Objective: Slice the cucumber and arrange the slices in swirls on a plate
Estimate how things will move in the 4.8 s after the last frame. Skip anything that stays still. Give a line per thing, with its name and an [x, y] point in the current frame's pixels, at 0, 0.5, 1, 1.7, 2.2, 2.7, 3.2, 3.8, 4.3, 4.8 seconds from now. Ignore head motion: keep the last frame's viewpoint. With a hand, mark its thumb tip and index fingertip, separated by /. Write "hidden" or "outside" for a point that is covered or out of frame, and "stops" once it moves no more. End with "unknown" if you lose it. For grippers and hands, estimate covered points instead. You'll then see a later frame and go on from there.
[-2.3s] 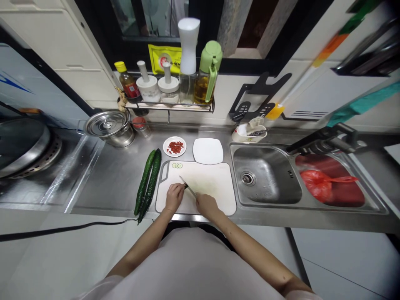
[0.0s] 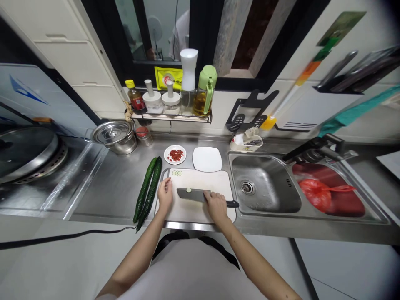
kitchen knife with black handle: [201, 197] [206, 195] [209, 195] [210, 194] [212, 194] [214, 191] [210, 191] [204, 194] [193, 199] [192, 199]
thin cucumber slice: [189, 190] [190, 189] [181, 174] stops
left hand: [171, 182]/[172, 178] [190, 188]/[190, 188] [179, 174]/[179, 176] [180, 172]/[181, 172] [175, 170]/[178, 168] [172, 172]/[173, 167] [184, 196]/[183, 191] [185, 198]/[184, 193] stops
right hand: [210, 199]/[205, 192] [212, 198]/[207, 188] [218, 200]/[215, 190] [218, 200]/[216, 190] [221, 201]/[218, 192] [220, 198]/[218, 193] [212, 197]/[211, 199] [208, 201]/[207, 202] [200, 206]/[199, 205] [199, 208]/[197, 207]

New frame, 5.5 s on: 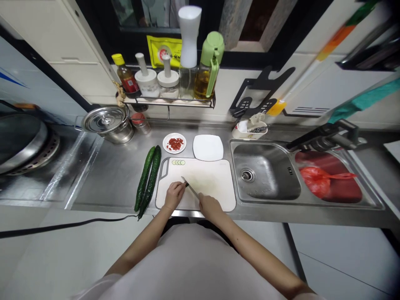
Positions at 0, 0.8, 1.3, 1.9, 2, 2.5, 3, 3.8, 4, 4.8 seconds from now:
kitchen knife with black handle: [194, 192] [193, 191] [191, 188] [207, 186] [207, 186] [209, 187] [213, 187] stops
short cucumber stub: [186, 184] [185, 184] [185, 184] [185, 185] [184, 185] [184, 186] [184, 186] [184, 186] [184, 186] [164, 168]
thin cucumber slice: hidden hidden hidden [190, 180] [190, 180] [185, 169] [186, 163] stops
left hand: [184, 187]/[187, 184] [184, 187]/[187, 184] [184, 187]/[186, 184] [182, 177]/[183, 174] [187, 180]/[188, 177] [184, 169]/[184, 169] [183, 163]/[185, 161] [185, 162]/[185, 162] [183, 161]/[183, 159] [166, 170]/[164, 165]
right hand: [203, 200]/[199, 199] [202, 199]/[198, 198] [198, 196]/[197, 195] [215, 190]/[207, 179] [214, 190]/[207, 180] [220, 193]/[214, 182] [222, 193]/[218, 182] [222, 192]/[218, 182] [223, 193]/[219, 183] [220, 194]/[222, 186]

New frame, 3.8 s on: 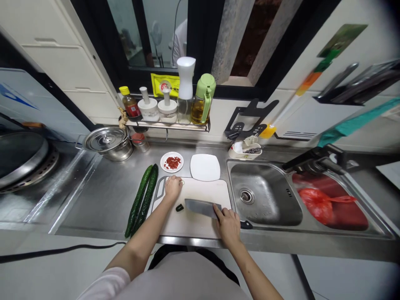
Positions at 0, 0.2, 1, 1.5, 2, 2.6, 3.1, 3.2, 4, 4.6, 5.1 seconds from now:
short cucumber stub: [179, 208] [179, 208] [159, 188] [138, 171] stops
long straight cucumber: [147, 200] [147, 200] [147, 200] [147, 200] [147, 200] [144, 196] [142, 202] [142, 204] [153, 200] [154, 218] [153, 221]
left hand: [181, 182]/[181, 181] [179, 181]/[179, 179] [161, 190]/[160, 185] [140, 173]/[137, 169] [136, 172]/[133, 169] [149, 201]/[146, 194] [147, 200]/[146, 188] [149, 199]/[146, 188] [156, 191]/[145, 183] [158, 215]/[149, 216] [157, 221]/[152, 225]
right hand: [218, 216]/[214, 205] [219, 218]/[215, 206] [217, 218]/[219, 208] [217, 218]/[218, 208] [216, 218]/[218, 208] [215, 218]/[218, 208] [213, 218]/[218, 208] [213, 218]/[219, 208] [212, 218]/[218, 209] [190, 216]/[188, 204] [188, 216]/[185, 212]

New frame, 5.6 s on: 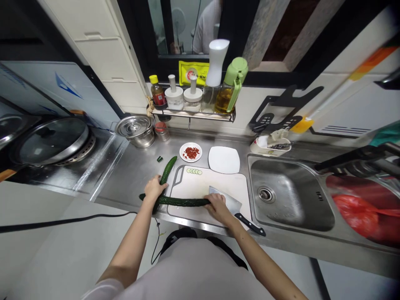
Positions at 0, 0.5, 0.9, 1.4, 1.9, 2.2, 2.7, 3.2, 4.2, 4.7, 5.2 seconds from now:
kitchen knife with black handle: [233, 206] [233, 206] [233, 206] [233, 206] [233, 206] [233, 206] [232, 207] [233, 207] [212, 205] stops
curved whole cucumber: [163, 180] [160, 179] [157, 178] [135, 171] [136, 177] [135, 176] [135, 180] stops
left hand: [166, 183]/[160, 177] [161, 184]/[158, 176] [157, 184]/[156, 173] [139, 174]/[134, 166] [138, 180]/[134, 173] [141, 179]/[133, 173] [177, 188]/[177, 182] [196, 201]/[202, 196] [200, 198]/[205, 193] stops
right hand: [207, 204]/[204, 200] [206, 204]/[202, 199] [205, 204]/[202, 199] [207, 202]/[203, 197] [206, 203]/[203, 197] [209, 204]/[207, 193] [231, 218]/[235, 210] [236, 218]/[235, 210] [219, 219]/[217, 217] [217, 221]/[216, 219] [217, 219]/[214, 216]

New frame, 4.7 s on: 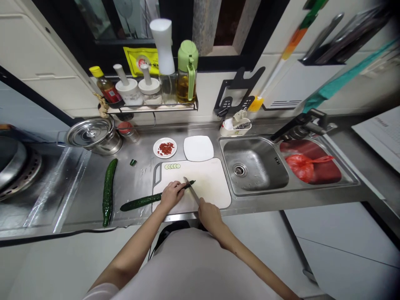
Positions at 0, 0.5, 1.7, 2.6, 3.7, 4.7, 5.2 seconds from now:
kitchen knife with black handle: [194, 194] [193, 193] [191, 191] [211, 187] [211, 183] [204, 186] [194, 189]
pointed cucumber tip: hidden hidden [191, 182] [192, 182] [137, 162] stops
left hand: [183, 189]/[186, 184] [183, 189]/[186, 184] [183, 189]/[185, 185] [190, 186]/[191, 180] [139, 165]/[134, 161] [172, 179]/[174, 176] [183, 189]/[186, 185]
right hand: [201, 206]/[201, 205] [201, 205]/[198, 203] [198, 201]/[196, 198] [215, 193]/[213, 192] [215, 189]/[214, 188] [208, 192]/[208, 192] [201, 197]/[200, 196]

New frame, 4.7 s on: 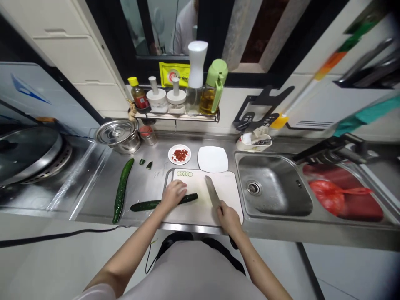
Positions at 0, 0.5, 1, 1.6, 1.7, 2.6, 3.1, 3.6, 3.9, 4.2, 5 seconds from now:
kitchen knife with black handle: [216, 200] [205, 201] [202, 202] [203, 206] [203, 205] [201, 204] [201, 202] [206, 198] [214, 199] [214, 202] [219, 204]
thin cucumber slice: hidden hidden hidden hidden hidden hidden hidden hidden [201, 190] [199, 194] [192, 176]
left hand: [184, 188]/[185, 185] [193, 199]/[197, 196] [193, 199]/[198, 196] [194, 199]/[198, 197] [194, 199]/[198, 197] [194, 199]/[198, 196] [194, 199]/[198, 196] [192, 196]/[195, 192] [184, 181]/[186, 178] [199, 195]/[200, 192] [191, 175]/[192, 175]
right hand: [220, 207]/[218, 207] [211, 211]/[210, 210] [208, 214]/[206, 213] [210, 219]/[207, 216] [210, 217]/[206, 215] [208, 216]/[205, 214] [207, 214]/[204, 212] [211, 209]/[209, 206] [225, 206]/[218, 193] [224, 208]/[216, 194] [229, 211]/[225, 198]

